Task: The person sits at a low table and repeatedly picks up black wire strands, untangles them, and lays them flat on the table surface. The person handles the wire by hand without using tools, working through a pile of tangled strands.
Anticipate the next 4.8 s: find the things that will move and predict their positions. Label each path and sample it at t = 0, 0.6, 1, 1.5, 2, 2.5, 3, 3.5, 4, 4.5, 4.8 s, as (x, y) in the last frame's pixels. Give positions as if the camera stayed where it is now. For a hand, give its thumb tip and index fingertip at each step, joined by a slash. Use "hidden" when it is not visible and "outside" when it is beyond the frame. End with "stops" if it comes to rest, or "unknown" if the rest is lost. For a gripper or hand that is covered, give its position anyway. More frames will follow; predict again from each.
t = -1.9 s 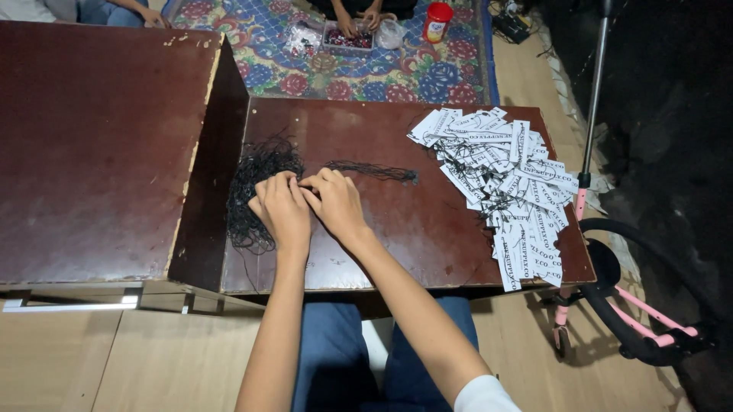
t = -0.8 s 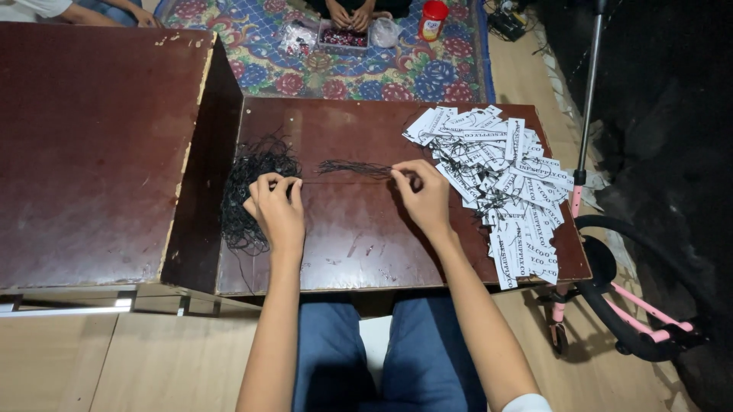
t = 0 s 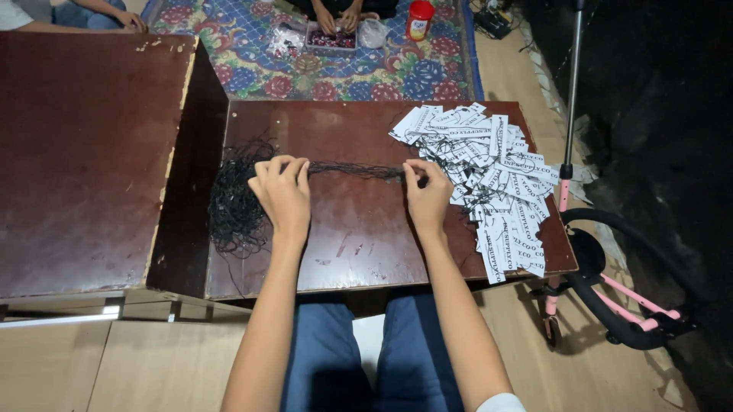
thin black wire strand: hidden hidden hidden hidden hidden hidden hidden (297, 179) (303, 181) (306, 187) (309, 192)
left hand: (307, 165)/(306, 167) (308, 169)/(310, 170) (309, 169)/(310, 169) (303, 173)/(307, 161) (284, 182)/(287, 176) (280, 183)/(283, 175) (283, 183)/(287, 171) (295, 185)/(300, 175) (300, 183)/(304, 177) stops
right hand: (406, 166)/(407, 164) (407, 170)/(404, 165) (405, 172)/(403, 167) (411, 173)/(406, 167) (407, 173)/(402, 169) (357, 185)/(352, 181) (294, 186)/(300, 182) (300, 186)/(301, 183) (307, 187)/(309, 185) (310, 195)/(309, 188) (327, 199)/(320, 197)

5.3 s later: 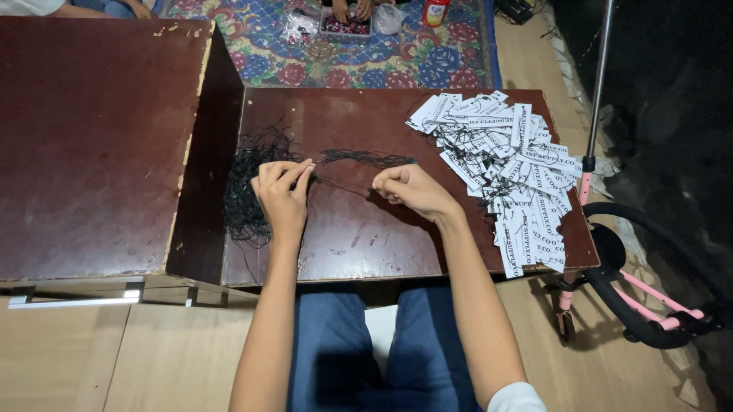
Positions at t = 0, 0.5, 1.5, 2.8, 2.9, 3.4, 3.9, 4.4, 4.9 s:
thin black wire strand: (340, 185) (342, 189) (372, 158) (361, 157) hidden hidden hidden hidden hidden
thin black wire strand: hidden hidden (334, 185) (334, 185) (334, 185) (320, 182) (306, 178) (319, 181) (322, 178)
left hand: (311, 169)/(311, 163) (305, 166)/(306, 160) (321, 158)/(325, 154) (312, 156)/(316, 148) (306, 161)/(309, 151) (292, 171)/(296, 159) (294, 168)/(298, 158) (315, 168)/(322, 159) (319, 176)/(320, 182)
right hand: (378, 184)/(370, 188) (391, 190)/(383, 194) (421, 161)/(422, 156) (403, 168)/(402, 163) (383, 181)/(381, 170) (321, 188)/(320, 175) (310, 183)/(309, 175) (313, 188)/(316, 183) (325, 190)/(321, 178)

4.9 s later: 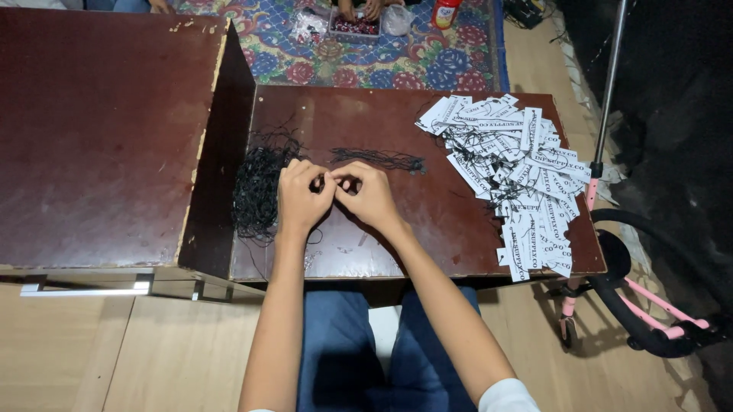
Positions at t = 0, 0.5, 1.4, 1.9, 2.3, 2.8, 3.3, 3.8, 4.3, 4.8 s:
thin black wire strand: (331, 176) (343, 180) (378, 171) (379, 165) (381, 159) (382, 158) hidden hidden hidden hidden
thin black wire strand: hidden hidden hidden hidden hidden hidden (335, 194) (333, 187) (349, 179) (351, 179)
left hand: (328, 174)/(329, 180) (335, 173)/(331, 181) (338, 170)/(335, 174) (330, 165)/(326, 169) (334, 155)/(328, 160) (333, 152)/(332, 155) (291, 144)/(296, 132) (304, 151)/(313, 142) (343, 174)/(348, 173) (350, 173)/(351, 170)
right hand: (334, 189)/(330, 176) (354, 180)/(351, 176) (426, 169)/(423, 165) (431, 167)/(428, 163) (431, 164)/(431, 161) (429, 164)/(429, 161) (399, 175)/(400, 171) (337, 188)/(340, 185) (358, 164)/(355, 165) (343, 182)/(337, 152)

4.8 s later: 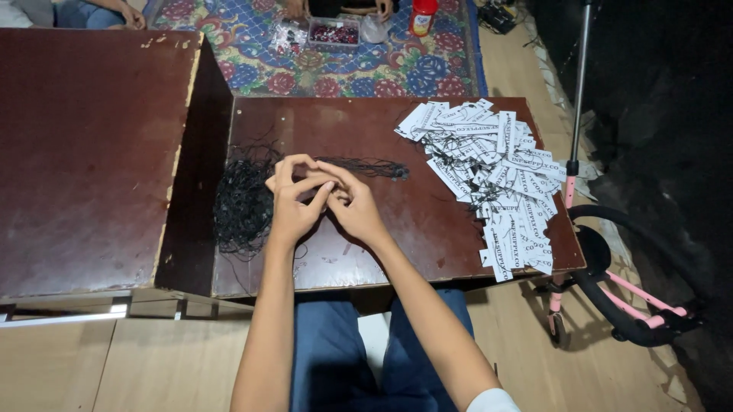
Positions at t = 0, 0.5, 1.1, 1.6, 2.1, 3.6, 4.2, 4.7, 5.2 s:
thin black wire strand: (333, 188) (315, 178) (312, 183) (326, 167) (364, 164) (360, 166) hidden hidden hidden
thin black wire strand: hidden hidden hidden (323, 199) (323, 199) (323, 199) (323, 199) (340, 188) (342, 180)
left hand: (331, 182)/(333, 178) (304, 164)/(312, 163) (274, 160)/(273, 152) (276, 159)/(260, 142) (317, 163)/(320, 155) (303, 162)/(306, 156) (255, 174)/(267, 157) (337, 189)/(342, 188) (335, 183)/(340, 181)
right hand: (325, 191)/(318, 161) (322, 186)/(320, 181) (336, 181)/(333, 180) (373, 169)/(375, 162) (413, 167)/(416, 163) (414, 168)/(412, 164) (352, 201)/(351, 190) (345, 185)/(346, 184) (356, 178)/(349, 173)

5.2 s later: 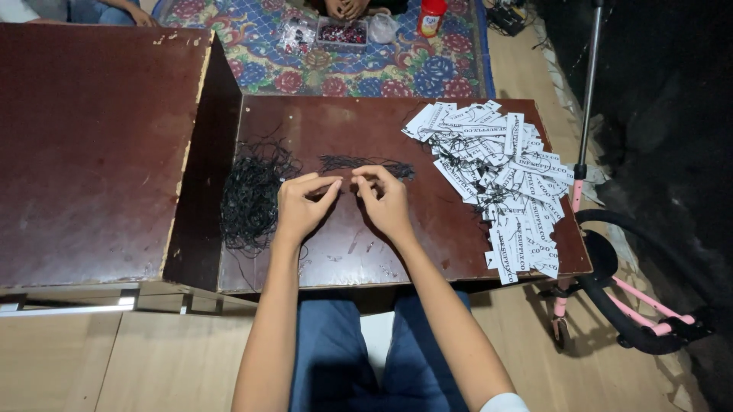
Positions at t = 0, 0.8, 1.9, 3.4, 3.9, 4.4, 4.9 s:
thin black wire strand: (347, 181) (364, 193) (314, 187) (362, 168) stops
left hand: (339, 184)/(344, 181) (362, 186)/(362, 184) (278, 163)/(281, 161) (313, 162)/(310, 163) (316, 169)/(316, 167) (319, 172)/(318, 172) (315, 170)/(315, 166)
right hand: (360, 178)/(354, 173) (343, 195)/(340, 179) (339, 198)/(336, 195) (409, 172)/(414, 170) (417, 173)/(418, 170) stops

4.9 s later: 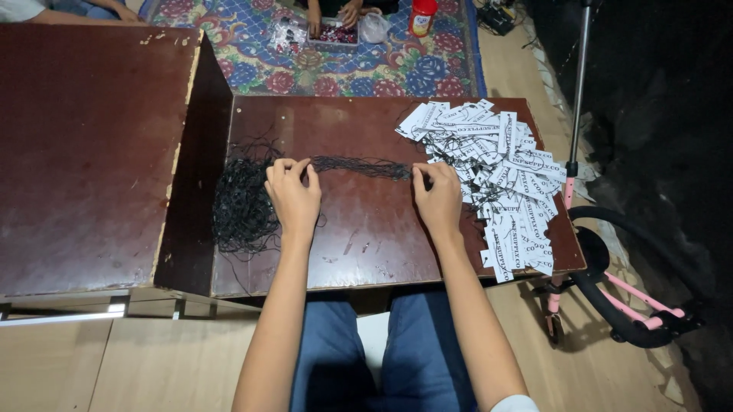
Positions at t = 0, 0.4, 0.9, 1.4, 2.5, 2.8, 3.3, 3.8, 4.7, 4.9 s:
thin black wire strand: (321, 219) (321, 219) (321, 219) (318, 218) (343, 185) (345, 184) (352, 173) (366, 170) (358, 168) (358, 169)
left hand: (308, 170)/(309, 166) (277, 170)/(285, 154) (284, 172)/(298, 169) (299, 173)/(311, 175) (340, 186)/(344, 187) (341, 185)/(343, 184) (335, 179)/(338, 178) (330, 176)/(331, 177) (310, 168)/(309, 169) (311, 170)/(309, 170)
right hand: (415, 171)/(415, 168) (411, 170)/(408, 166) (329, 215)/(318, 205) (326, 220)/(321, 216) (347, 187)/(347, 176) (349, 183)/(347, 175) (374, 168)/(373, 161) (410, 159)/(411, 156) (404, 171)/(408, 172) (405, 173)/(408, 175)

